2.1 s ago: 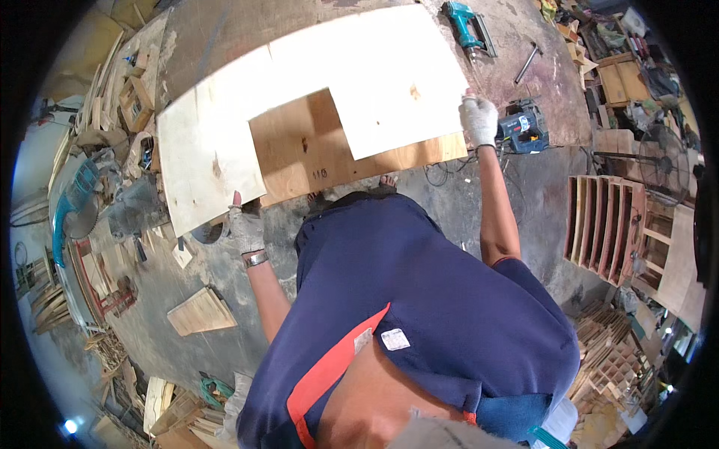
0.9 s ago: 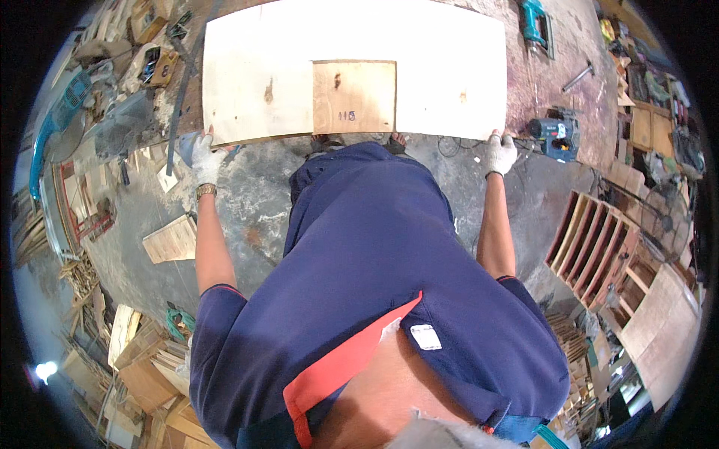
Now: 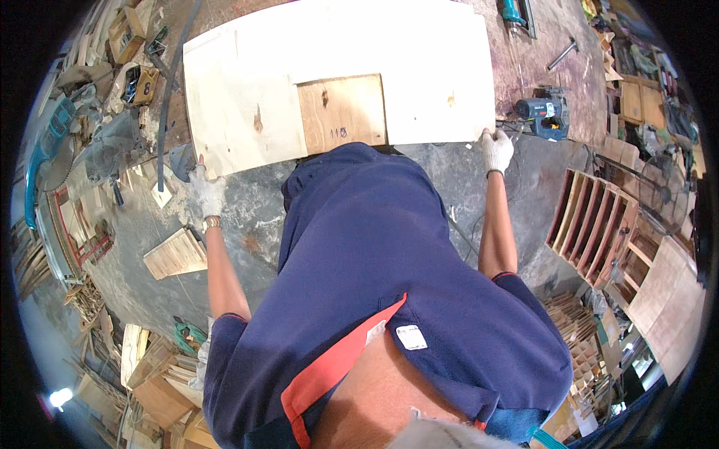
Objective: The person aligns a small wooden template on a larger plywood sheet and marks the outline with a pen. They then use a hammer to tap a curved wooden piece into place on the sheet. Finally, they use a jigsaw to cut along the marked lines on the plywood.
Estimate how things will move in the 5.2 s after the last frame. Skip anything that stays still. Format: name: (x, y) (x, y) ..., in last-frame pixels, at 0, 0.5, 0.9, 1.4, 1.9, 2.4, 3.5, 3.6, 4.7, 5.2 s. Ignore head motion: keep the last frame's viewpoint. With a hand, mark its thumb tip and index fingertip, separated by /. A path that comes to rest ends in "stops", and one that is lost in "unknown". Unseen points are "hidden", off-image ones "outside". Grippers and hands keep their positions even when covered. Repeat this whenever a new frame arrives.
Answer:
pale notched plywood template: (337, 47) (336, 48) (338, 51) (338, 53) (337, 51) (335, 54) (313, 59) stops
blue marker pen: hidden hidden hidden hidden hidden hidden hidden hidden (298, 76) (344, 99)
left hand: (218, 176)/(199, 152) (209, 183)/(204, 157) (209, 182)/(201, 164) (206, 186)/(202, 167) (205, 185)/(204, 166) (207, 187)/(206, 166) (292, 66)/(277, 52) (292, 65)/(279, 52) (292, 66)/(283, 66) (289, 67)/(275, 68)
right hand: (484, 128)/(491, 138) (492, 139)/(495, 140) stops

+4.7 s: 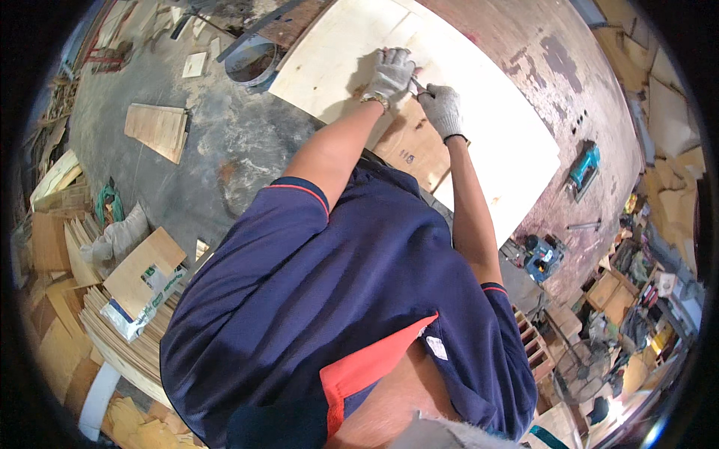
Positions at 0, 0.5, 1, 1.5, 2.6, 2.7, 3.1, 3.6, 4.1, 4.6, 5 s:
blue marker pen: (419, 86) (435, 134) (424, 116) (410, 133) (420, 123) (420, 123) (461, 156) (473, 174) (484, 191) (493, 208) hidden
left hand: (418, 74)/(411, 67) (415, 73)/(404, 62) (416, 74)/(406, 63) (416, 72)/(407, 62) (415, 75)/(407, 63) (415, 75)/(407, 62) (412, 70)/(405, 59) (412, 70)/(404, 58) (412, 71)/(403, 60) (383, 61)/(373, 60) (300, 66)/(297, 66)
right hand: (419, 91)/(427, 97) (423, 122)/(423, 121) (418, 106)/(416, 106) (404, 127)/(404, 121) (414, 116)/(414, 111) (415, 116)/(415, 111) (459, 144)/(455, 143) (453, 143)/(458, 144) (421, 187)/(427, 188) (488, 199)/(490, 194) (511, 212)/(517, 219)

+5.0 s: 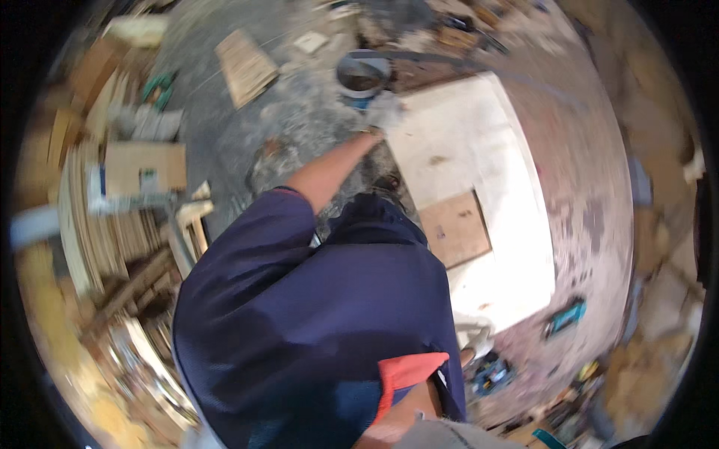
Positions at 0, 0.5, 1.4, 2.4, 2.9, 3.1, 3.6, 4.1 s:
pale notched plywood template: (503, 208) (497, 190) (249, 66) (205, 116) stops
blue marker pen: hidden hidden hidden (403, 202) (452, 247) (462, 263) (481, 261) hidden
left hand: (404, 109)/(401, 107) (401, 116)/(394, 114) (133, 157)/(134, 157) (352, 174)/(356, 178) (431, 240)/(426, 232) (441, 270)/(441, 258) (441, 260)/(452, 252) (482, 240)/(495, 227)
right hand: (487, 325)/(487, 335) (504, 306)/(501, 317) (367, 157)/(368, 153) (410, 192)/(403, 181) (451, 238)/(446, 244) (461, 256)/(455, 260) (486, 255)/(473, 254) (634, 352)/(629, 351)

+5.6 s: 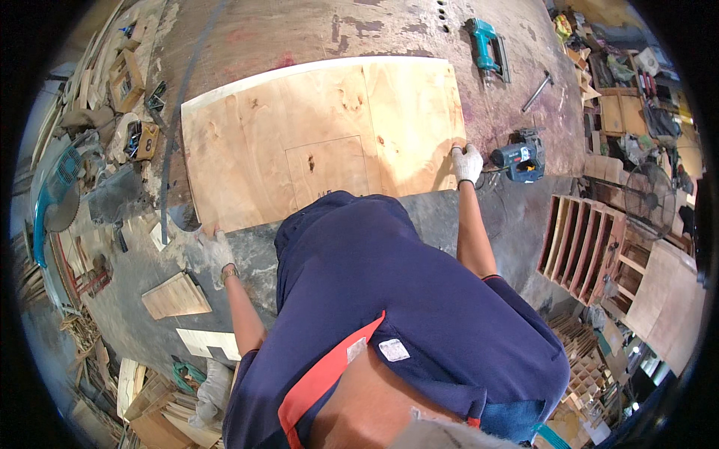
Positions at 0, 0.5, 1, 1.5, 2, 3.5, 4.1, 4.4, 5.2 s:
left hand: (215, 226)/(200, 228) (208, 213)/(196, 215) (199, 206)/(195, 208) (191, 210)/(192, 210) (194, 226)/(193, 220) (194, 234)/(187, 207) (195, 231)/(188, 201) (192, 231)/(187, 202) (195, 230)/(191, 230)
right hand: (454, 144)/(463, 154) (450, 137)/(461, 144) (453, 137)/(462, 147) (452, 143)/(454, 147) (451, 149)/(456, 152) (457, 184)/(462, 181) (459, 181)/(461, 177) (456, 182)/(459, 174) (464, 184)/(465, 179)

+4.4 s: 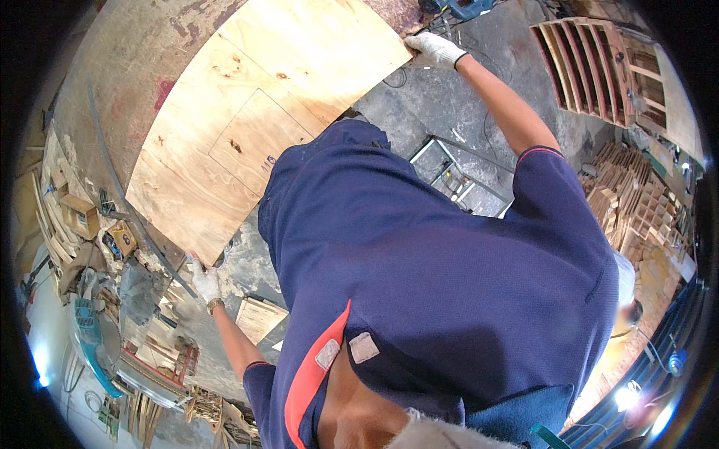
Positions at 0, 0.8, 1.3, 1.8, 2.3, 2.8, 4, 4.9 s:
large plywood sheet marked 115: (245, 119) (246, 119) (249, 118) (249, 117) (249, 117) (249, 122) (257, 120) (262, 124)
left hand: (211, 270)/(190, 251) (213, 266)/(210, 269) (212, 267)/(203, 261) (213, 272)/(194, 249) (216, 269)/(194, 249) (213, 264)/(190, 251) (167, 221)/(167, 229) (262, 242)/(263, 264)
right hand: (410, 58)/(407, 49) (419, 56)/(417, 50) (418, 54)/(419, 54) (418, 56)/(417, 52) (417, 58)/(417, 51) (415, 59)/(414, 51) (359, 7)/(374, 9) outside

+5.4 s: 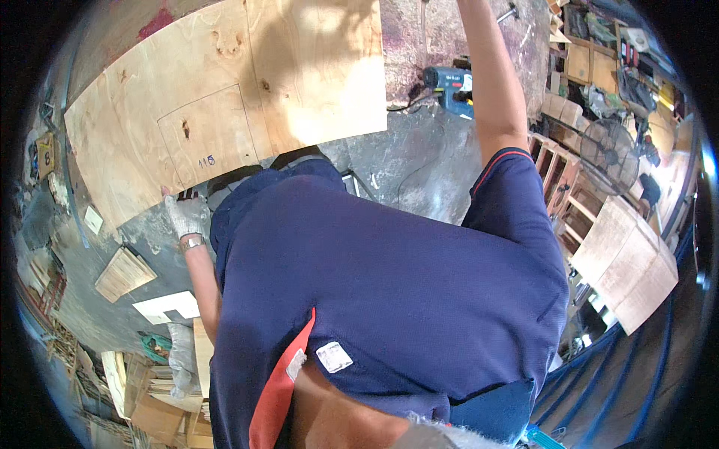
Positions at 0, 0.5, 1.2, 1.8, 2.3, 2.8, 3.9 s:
large plywood sheet marked 115: (211, 103) (209, 97) (216, 93) (199, 92) stops
teal nail gun: hidden hidden (262, 138) (266, 142) (210, 145) (196, 147) (204, 279)
left hand: (161, 186)/(176, 177) (162, 175)/(175, 162) (158, 173)/(165, 167) (159, 170)/(169, 165) (163, 165)/(170, 164) (163, 164)/(170, 162) (218, 255)/(207, 233)

